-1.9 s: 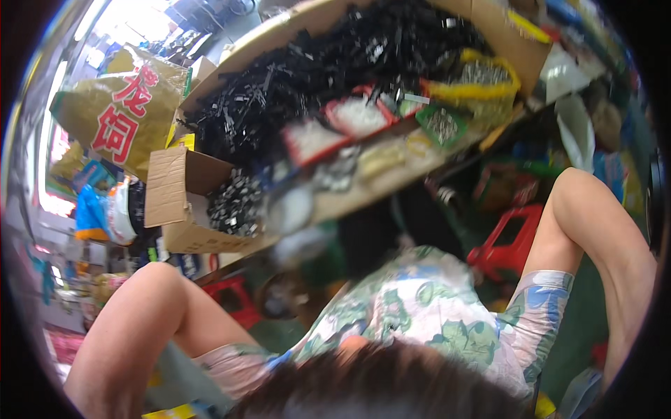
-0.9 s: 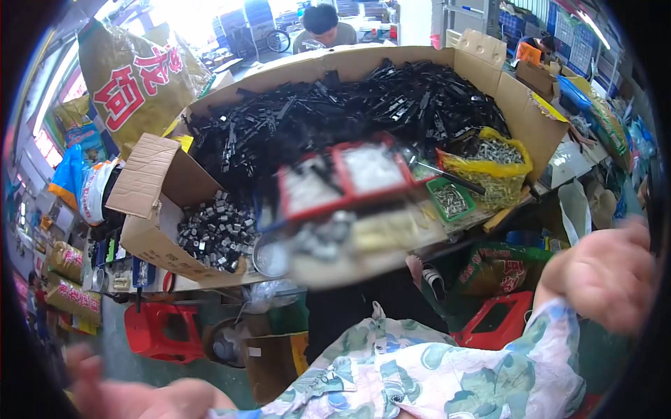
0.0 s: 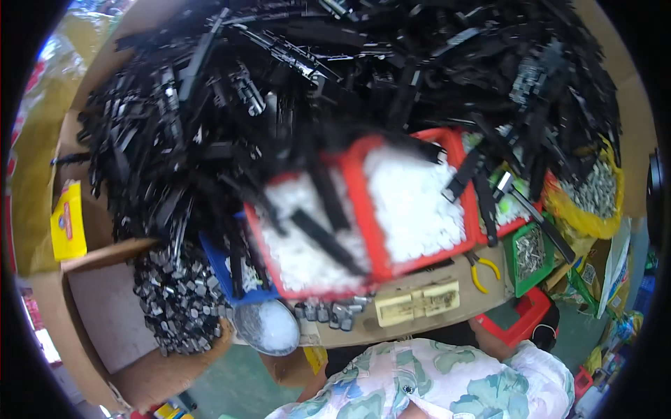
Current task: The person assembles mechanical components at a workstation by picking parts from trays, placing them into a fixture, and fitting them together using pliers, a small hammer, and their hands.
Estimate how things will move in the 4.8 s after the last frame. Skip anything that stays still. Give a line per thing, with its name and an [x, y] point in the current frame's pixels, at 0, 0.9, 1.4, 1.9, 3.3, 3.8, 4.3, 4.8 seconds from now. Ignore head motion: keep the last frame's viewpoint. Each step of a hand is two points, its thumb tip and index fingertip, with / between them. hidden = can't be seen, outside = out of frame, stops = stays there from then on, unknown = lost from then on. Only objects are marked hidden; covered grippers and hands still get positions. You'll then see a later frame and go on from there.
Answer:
open cardboard box with yellow flap: [297, 365] [297, 365] [288, 354] [300, 336] [305, 358] stops
cream rectangular fixture: [417, 304] [417, 304] [417, 304] [399, 304] [397, 304] [399, 325] [380, 323] [437, 342]
left hand: [304, 333]/[308, 337] [377, 367]/[373, 362] [302, 360]/[299, 357] [328, 341]/[327, 340] [346, 313]/[342, 301] [382, 324]/[385, 308] [370, 325]/[367, 308] [371, 309]/[368, 298]
right hand: [446, 294]/[445, 292] [437, 311]/[440, 297] [362, 197]/[340, 182] [421, 301]/[405, 297] [354, 292]/[361, 278] [396, 329]/[395, 316] [392, 312]/[392, 299] [390, 311]/[390, 300]

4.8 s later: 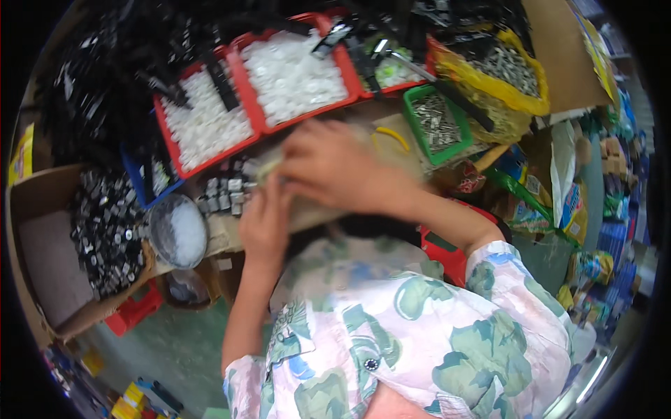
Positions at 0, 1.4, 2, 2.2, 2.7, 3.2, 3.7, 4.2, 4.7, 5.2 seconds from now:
small white plastic gear: hidden hidden [225, 137] [265, 149] [290, 162] [321, 164] [337, 166] [334, 162] [312, 184] hidden
thin metal pin: hidden hidden hidden hidden hidden [387, 130] [347, 154] [343, 158] [316, 181] hidden
left hand: [286, 198]/[280, 181] [207, 113]/[200, 111] [219, 131]/[216, 126] [255, 151]/[254, 139] [289, 169]/[288, 156] [312, 171]/[313, 158] [328, 175]/[329, 163] [323, 177]/[322, 164] [314, 196]/[304, 173] [297, 201]/[293, 184]
right hand: [303, 189]/[300, 174] [433, 134]/[437, 130] [430, 126]/[434, 124] [429, 126]/[432, 123] [425, 126]/[427, 120] [392, 140]/[391, 134] [356, 161]/[353, 154] [348, 165]/[348, 156] [324, 183]/[322, 176] [310, 176]/[310, 170]

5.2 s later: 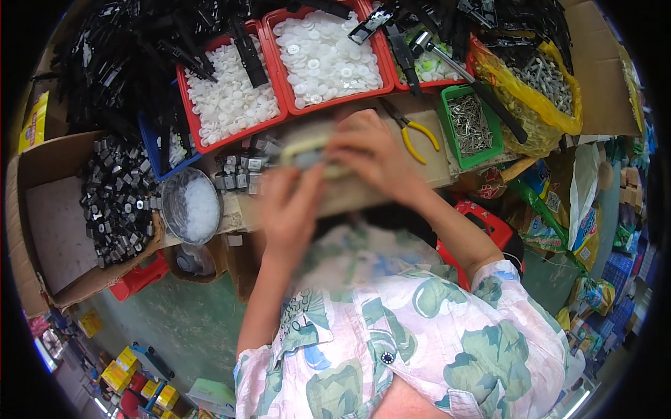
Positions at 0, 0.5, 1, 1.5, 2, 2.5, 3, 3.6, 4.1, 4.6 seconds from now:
small white plastic gear: hidden hidden hidden hidden hidden [349, 126] [347, 125] [346, 150] [342, 155] [338, 150]
thin metal pin: hidden hidden hidden hidden hidden [366, 119] [357, 124] [352, 146] [345, 151] [343, 149]
left hand: [318, 188]/[316, 170] [335, 185]/[332, 165] [321, 157]/[317, 142] [305, 94]/[302, 91] [302, 85]/[301, 80] [336, 127]/[338, 122] [332, 131]/[337, 124] [338, 161]/[341, 156] [335, 166]/[341, 163] [330, 171]/[332, 166]
right hand: [335, 164]/[335, 158] [341, 160]/[342, 153] [459, 131]/[462, 126] [450, 127]/[451, 126] [441, 118]/[448, 117] [371, 132]/[365, 121] [361, 137]/[356, 126] [355, 150]/[351, 147] [347, 154]/[345, 153] [352, 163]/[355, 153]

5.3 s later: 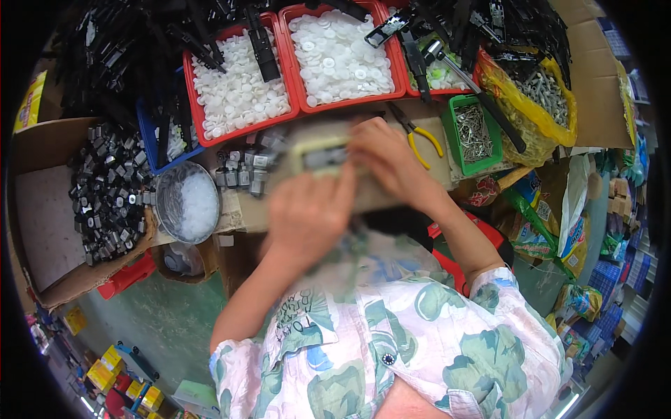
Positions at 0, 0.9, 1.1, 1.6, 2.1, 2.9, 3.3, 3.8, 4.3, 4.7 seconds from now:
small pale plastic gear: hidden hidden hidden hidden hidden hidden hidden [396, 106] [385, 111] [385, 125]
thin metal pin: hidden hidden hidden hidden [474, 132] [477, 122] [476, 126] [417, 113] [401, 117] [398, 125]
black plastic strip with shiny end: [389, 27] [389, 27] [389, 27] [389, 27] [389, 27] [389, 27] [374, 42] stops
left hand: [340, 186]/[343, 173] [354, 80]/[354, 68] [351, 75]/[353, 63] [422, 79]/[424, 72] [450, 83]/[445, 78] [431, 73]/[438, 66] [441, 75]/[438, 76] [382, 103]/[389, 108] [376, 117]/[373, 122] [372, 128]/[367, 135]
right hand: [352, 168]/[352, 158] [463, 141]/[466, 134] [465, 140]/[468, 136] [468, 141]/[472, 138] [474, 136]/[479, 132] [480, 126]/[485, 124] [476, 129]/[480, 126] [420, 136]/[427, 128] [407, 143]/[413, 134] [404, 144]/[405, 132]

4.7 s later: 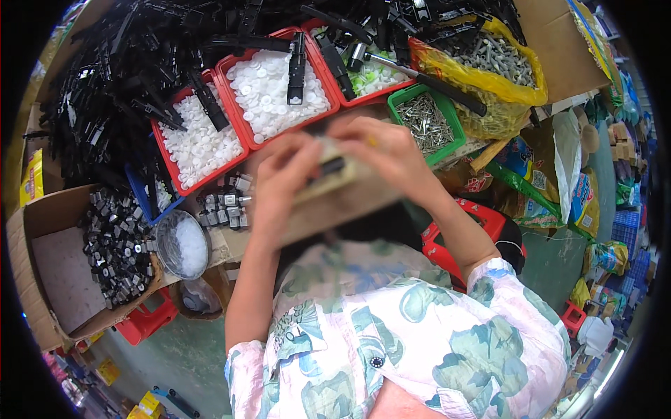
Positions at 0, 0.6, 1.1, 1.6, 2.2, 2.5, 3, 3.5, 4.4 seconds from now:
small pale plastic gear: [323, 142] [306, 173] hidden hidden hidden hidden hidden hidden hidden
thin metal pin: [330, 140] [311, 171] hidden hidden hidden hidden hidden hidden hidden
small gray metal sleeve: hidden hidden hidden hidden hidden [500, 32] [494, 32] [481, 33] [373, 70]
white plastic cross-shaped shaft: hidden hidden hidden hidden hidden hidden hidden [155, 187] [144, 166]
left hand: [314, 149]/[314, 155] [317, 188]/[300, 172] [310, 208]/[305, 194] [308, 207]/[307, 192] [312, 212]/[307, 192] [195, 211]/[191, 204] [165, 198]/[163, 189] [152, 189]/[147, 188] [131, 166]/[137, 164]
right hand: [340, 156]/[340, 144] [321, 183]/[319, 176] [320, 184]/[322, 181] [333, 174]/[334, 167] [486, 65]/[484, 58] [507, 31]/[501, 27] [504, 22]/[495, 23] [491, 23]/[483, 22] [369, 52]/[353, 48]

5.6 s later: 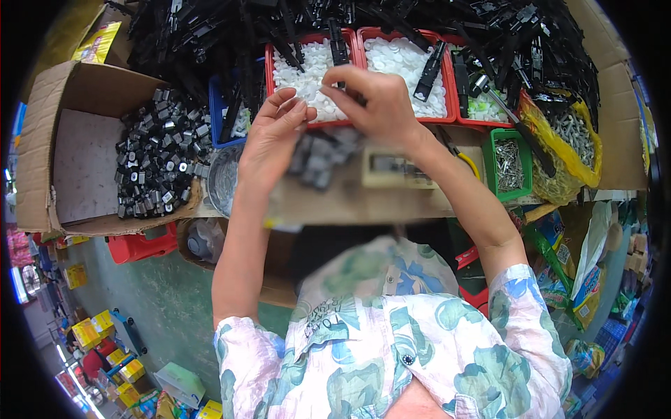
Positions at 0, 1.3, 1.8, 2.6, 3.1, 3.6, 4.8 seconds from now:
small gray metal sleeve: hidden hidden [410, 144] [379, 163] [386, 163] [412, 166] hidden
white plastic cross-shaped shaft: [312, 96] hidden hidden [302, 157] [352, 159] [389, 164] hidden
left hand: [297, 106]/[293, 89] [357, 184]/[354, 172] [248, 174]/[243, 169] [299, 175]/[295, 166] [335, 174]/[331, 160] [353, 180]/[351, 158] [400, 176]/[403, 167]
right hand: [324, 90]/[332, 85] [366, 177]/[370, 179] [412, 155]/[406, 135] [384, 175]/[383, 165] [391, 167]/[388, 168] [415, 164]/[416, 164] [427, 171]/[437, 164]

